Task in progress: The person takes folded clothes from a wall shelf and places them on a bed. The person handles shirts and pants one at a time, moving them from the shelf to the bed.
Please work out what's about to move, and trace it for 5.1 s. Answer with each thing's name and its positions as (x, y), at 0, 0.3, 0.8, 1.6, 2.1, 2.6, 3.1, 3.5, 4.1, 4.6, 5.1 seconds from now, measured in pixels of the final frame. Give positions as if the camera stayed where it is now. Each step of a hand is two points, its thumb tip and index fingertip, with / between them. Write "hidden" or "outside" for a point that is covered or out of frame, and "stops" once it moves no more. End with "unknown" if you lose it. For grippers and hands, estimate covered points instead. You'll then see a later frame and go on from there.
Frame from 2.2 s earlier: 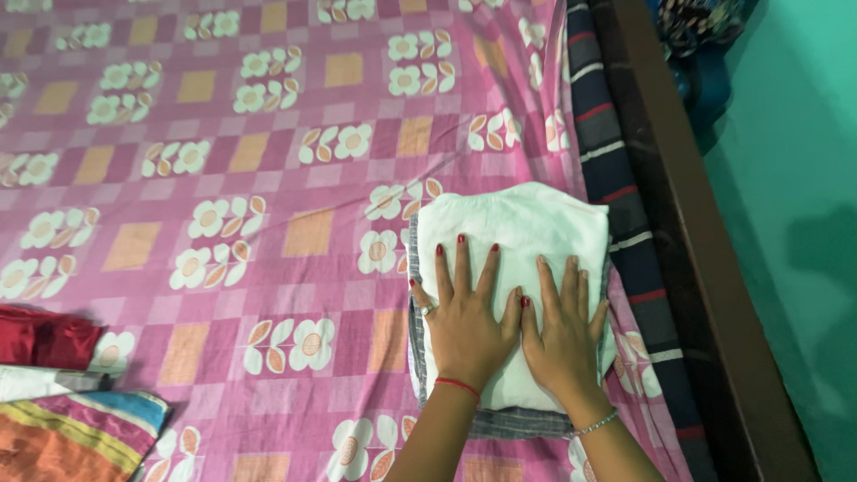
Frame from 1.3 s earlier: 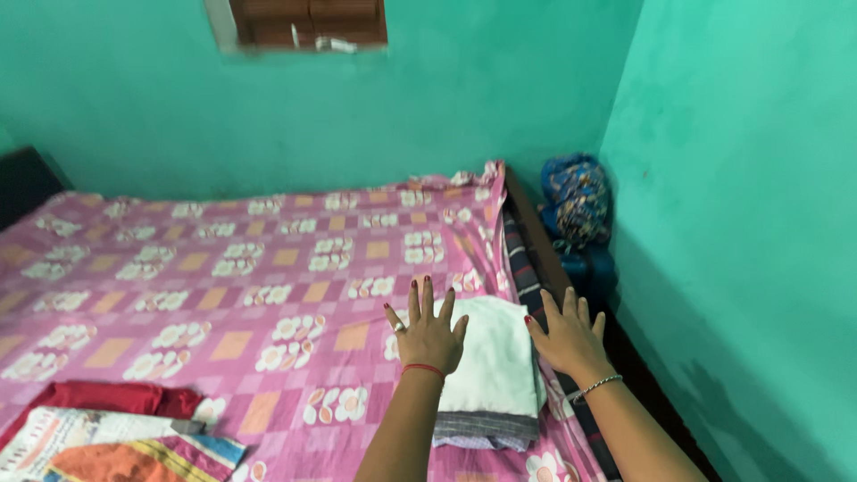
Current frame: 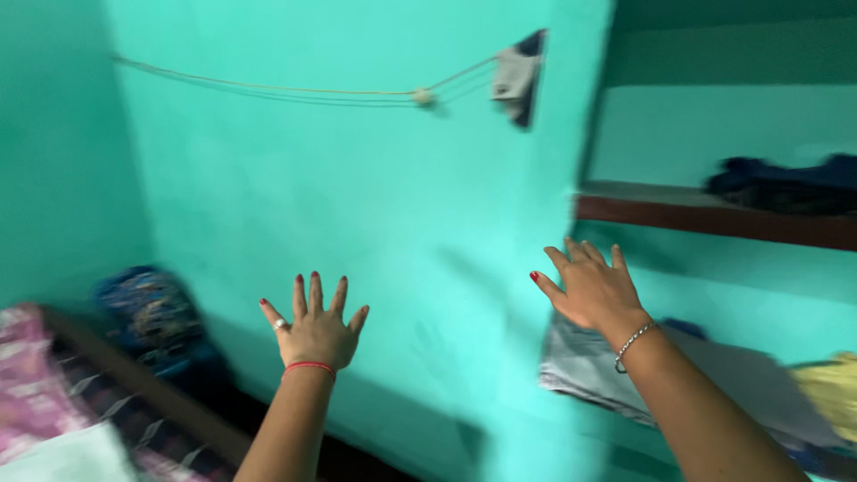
navy blue folded pants: (790, 174) (790, 174) (790, 174) (786, 173) (789, 163) (795, 150) (804, 140) (783, 168) (791, 179) (823, 174) (823, 211)
left hand: (363, 308)/(342, 276) (516, 289)/(495, 260) (669, 233)/(651, 202) (707, 199)/(698, 187) (715, 157)/(709, 178) (750, 162)/(710, 154) (749, 122)/(731, 122) (685, 135)/(698, 148) (717, 152)/(709, 175) (718, 152)/(717, 160) (709, 204)/(711, 205)
right hand: (538, 278)/(553, 249) (720, 268)/(734, 231) (852, 251)/outside (854, 209)/(832, 173) (837, 183)/(831, 167) (831, 156)/(841, 139) (802, 181)/(784, 187) outside/(846, 161) outside/(847, 155) outside (835, 220)/(817, 217)

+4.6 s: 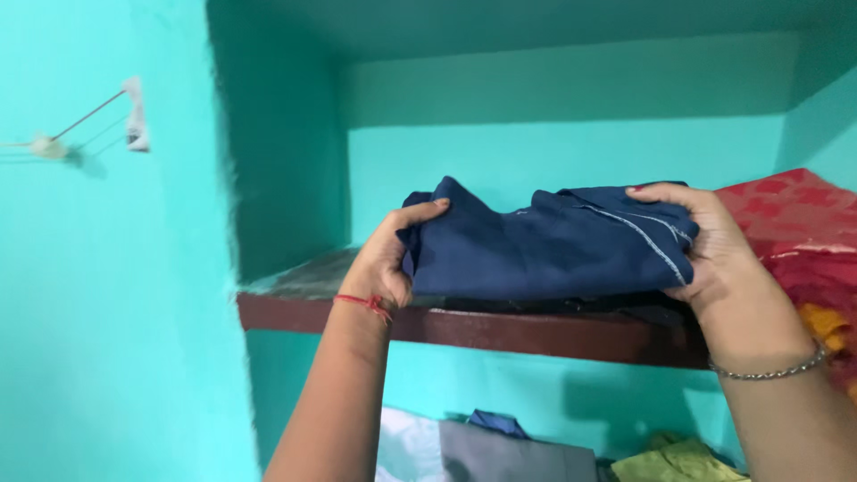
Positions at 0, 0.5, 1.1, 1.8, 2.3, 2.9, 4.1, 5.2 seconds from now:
navy blue folded pants: (546, 248) (504, 306) (190, 414) outside outside hidden outside outside
left hand: (440, 209)/(452, 217) (392, 311)/(408, 305) outside unknown
right hand: (637, 193)/(614, 200) (588, 306)/(575, 296) (267, 416)/(262, 372) outside outside unknown

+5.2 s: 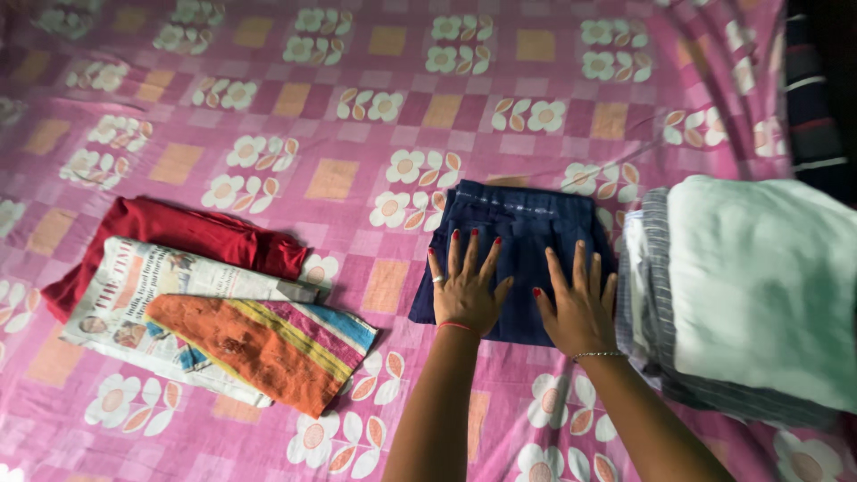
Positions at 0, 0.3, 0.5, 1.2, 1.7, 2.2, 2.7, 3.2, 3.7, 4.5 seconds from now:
left hand: (511, 280)/(496, 238) (544, 268)/(523, 213) (617, 247)/(586, 173) unknown
right hand: (537, 294)/(550, 247) (604, 277)/(631, 224) (733, 262)/(773, 198) unknown

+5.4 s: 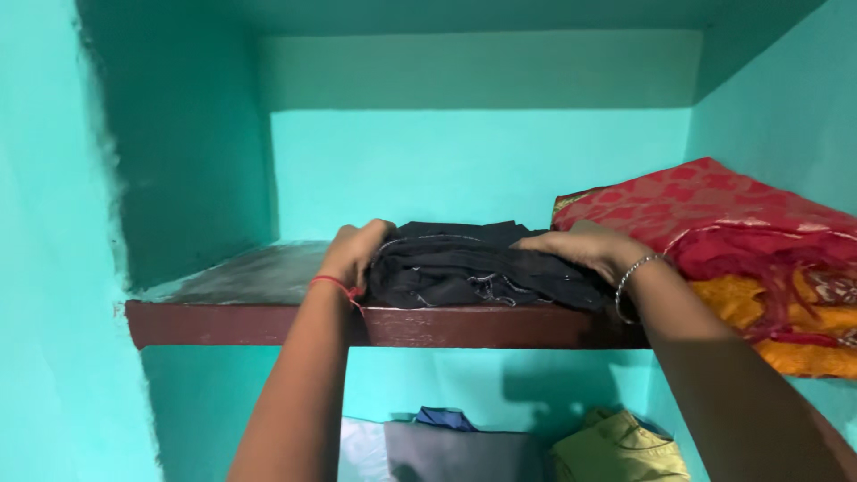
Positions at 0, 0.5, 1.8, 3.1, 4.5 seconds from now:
black folded pants: (475, 268) (485, 262) (471, 303) outside hidden
left hand: (388, 226)/(387, 249) (401, 236)/(403, 248) (389, 266)/(386, 279) outside unknown
right hand: (517, 245)/(521, 263) (525, 246)/(542, 242) (521, 281)/(543, 273) outside unknown

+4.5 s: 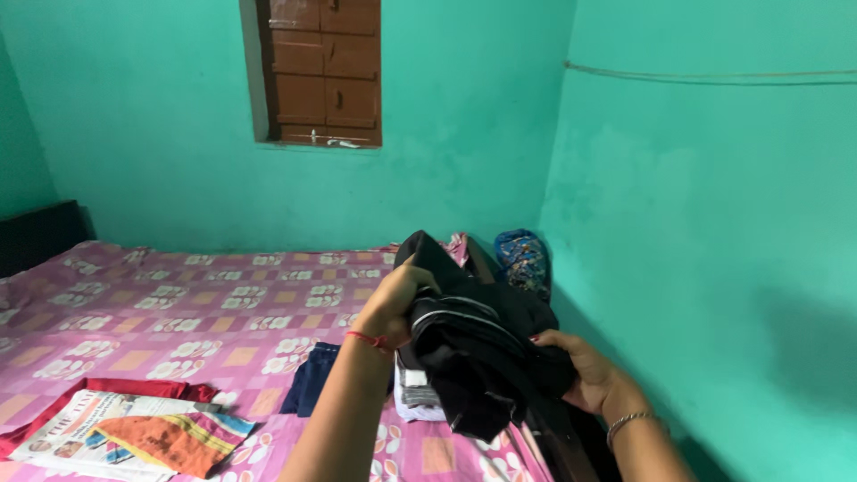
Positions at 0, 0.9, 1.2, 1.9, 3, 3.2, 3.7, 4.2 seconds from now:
black folded pants: (475, 341) (303, 377) (312, 347) (335, 346) (347, 351) stops
left hand: (435, 286)/(436, 243) (270, 385)/(283, 367) (276, 347)/(289, 328) (320, 360)/(307, 342) (336, 356)/(330, 341) (339, 341)/(334, 325) (355, 273)/(351, 254) (443, 254)/(438, 230)
right hand: (538, 339)/(526, 345) (337, 394)/(343, 387) (345, 361)/(365, 352) (352, 359)/(370, 336) (358, 361)/(367, 343) (370, 346)/(379, 328) (413, 280)/(429, 261) (528, 279)/(552, 260)

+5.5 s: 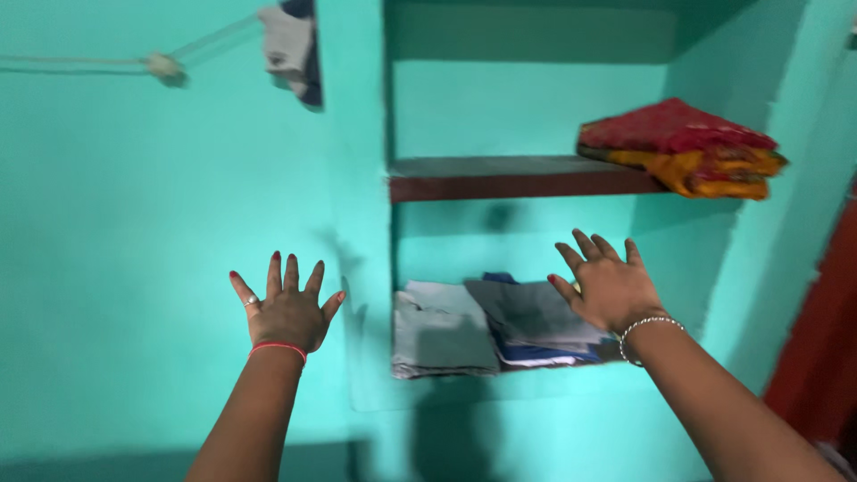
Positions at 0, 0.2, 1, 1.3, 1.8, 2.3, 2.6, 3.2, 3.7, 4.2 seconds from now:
red patterned folded saree: (676, 129) (676, 129) (676, 129) (676, 129) (672, 128) (660, 129) (655, 131) (665, 113) (685, 133) (651, 127)
right hand: (556, 281)/(564, 245) (610, 269)/(623, 233) (757, 188)/(763, 155) (744, 174)/(752, 142) (713, 155)/(696, 124) (705, 139)/(691, 147) (697, 143)/(690, 138) (693, 106)/(702, 99) (659, 166)/(649, 163) (663, 147)/(653, 147)

